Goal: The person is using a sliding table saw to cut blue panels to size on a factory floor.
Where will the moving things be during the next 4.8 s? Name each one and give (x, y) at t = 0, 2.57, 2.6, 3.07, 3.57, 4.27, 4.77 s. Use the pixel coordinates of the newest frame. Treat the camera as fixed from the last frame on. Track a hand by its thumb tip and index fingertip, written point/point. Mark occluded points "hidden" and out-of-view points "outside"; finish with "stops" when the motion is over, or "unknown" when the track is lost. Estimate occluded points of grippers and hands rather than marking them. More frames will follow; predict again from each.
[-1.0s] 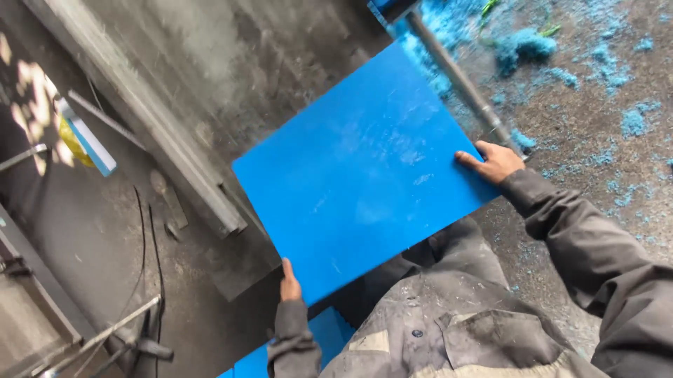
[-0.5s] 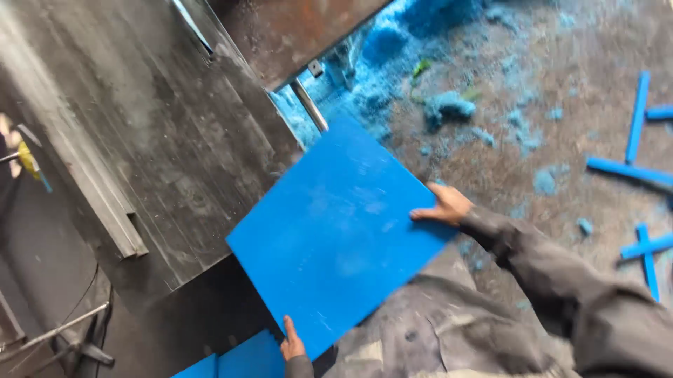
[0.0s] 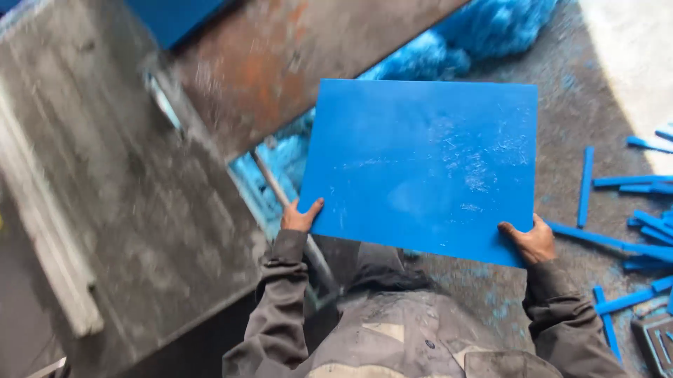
blue rectangular panel: (426, 168) outside outside outside outside hidden hidden
right hand: (501, 225)/(512, 214) (416, 237)/(414, 226) (418, 242)/(416, 231) (440, 273)/(440, 264) (277, 305)/(275, 294) (168, 309)/(170, 295) (142, 304)/(143, 299)

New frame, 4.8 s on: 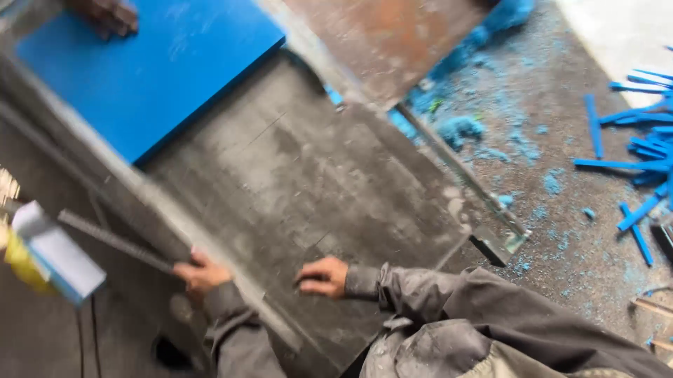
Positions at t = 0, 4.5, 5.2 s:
blue rectangular panel: (150, 65) outside outside
left hand: (196, 246)/(183, 261) (142, 146)/(104, 140) (142, 42)/(126, 38)
right hand: (302, 284)/(296, 278) (203, 107)/(190, 76) (218, 125)/(204, 92)

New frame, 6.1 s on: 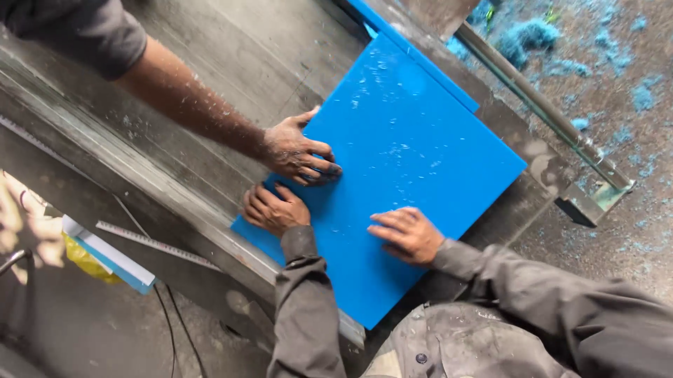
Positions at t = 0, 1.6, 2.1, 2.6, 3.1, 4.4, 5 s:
blue rectangular panel: (379, 178) hidden (428, 65) (582, 31) outside hidden hidden
right hand: (386, 245)/(373, 229) (527, 2)/(522, 5) outside outside outside outside (594, 87)/(586, 100)

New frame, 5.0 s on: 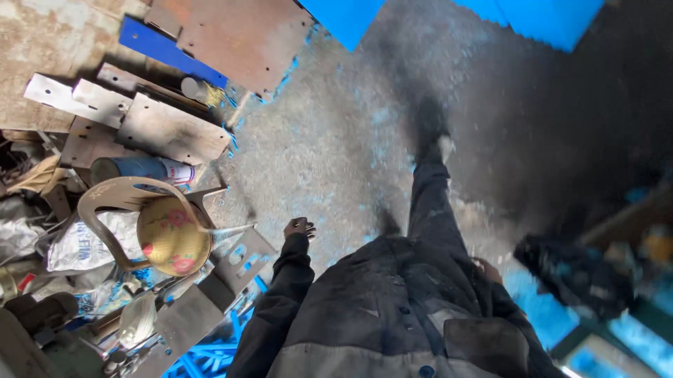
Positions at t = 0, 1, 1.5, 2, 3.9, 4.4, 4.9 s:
long blue panel: (342, 19) outside outside outside (258, 264) (269, 368) outside
left hand: (305, 217)/(305, 217) outside outside (279, 17)/(287, 25) (293, 261)/(291, 269) (341, 327)/(341, 336) (372, 372)/outside
right hand: (473, 264)/(473, 254) (478, 176)/(480, 174) outside outside unknown

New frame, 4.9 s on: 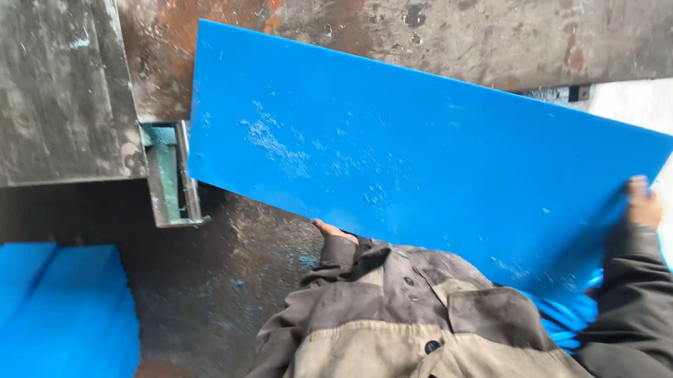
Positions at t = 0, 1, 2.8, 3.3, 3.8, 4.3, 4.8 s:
long blue panel: (415, 163) outside outside stops
left hand: (312, 218)/(334, 198) (327, 37)/(322, 59) (277, 208)/(284, 202) (279, 241)/(284, 236) (192, 211)/(192, 212) (51, 2)/outside outside
right hand: (610, 190)/(610, 204) (449, 125)/(456, 115) (403, 124)/(400, 119) (349, 110)/(345, 106) (206, 73)/(204, 68) (168, 22)/outside (166, 51)/(162, 29)

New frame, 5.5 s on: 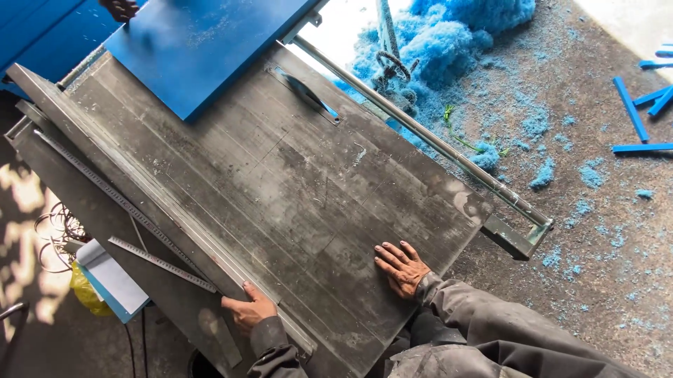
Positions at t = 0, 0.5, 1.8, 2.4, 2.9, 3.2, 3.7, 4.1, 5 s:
left hand: (245, 284)/(220, 298) (245, 301)/(221, 316) (262, 321)/(245, 339) (261, 320)/(245, 337) (261, 321)/(244, 338) (262, 321)/(246, 336) (263, 318)/(244, 338) (264, 303)/(244, 317) (263, 284)/(240, 299)
right hand: (391, 277)/(376, 258) (389, 291)/(374, 272) (411, 288)/(392, 271) (411, 288)/(391, 271) (411, 287)/(391, 270) (412, 290)/(392, 271) (410, 288)/(391, 270) (410, 282)/(389, 263) (406, 278)/(392, 261)

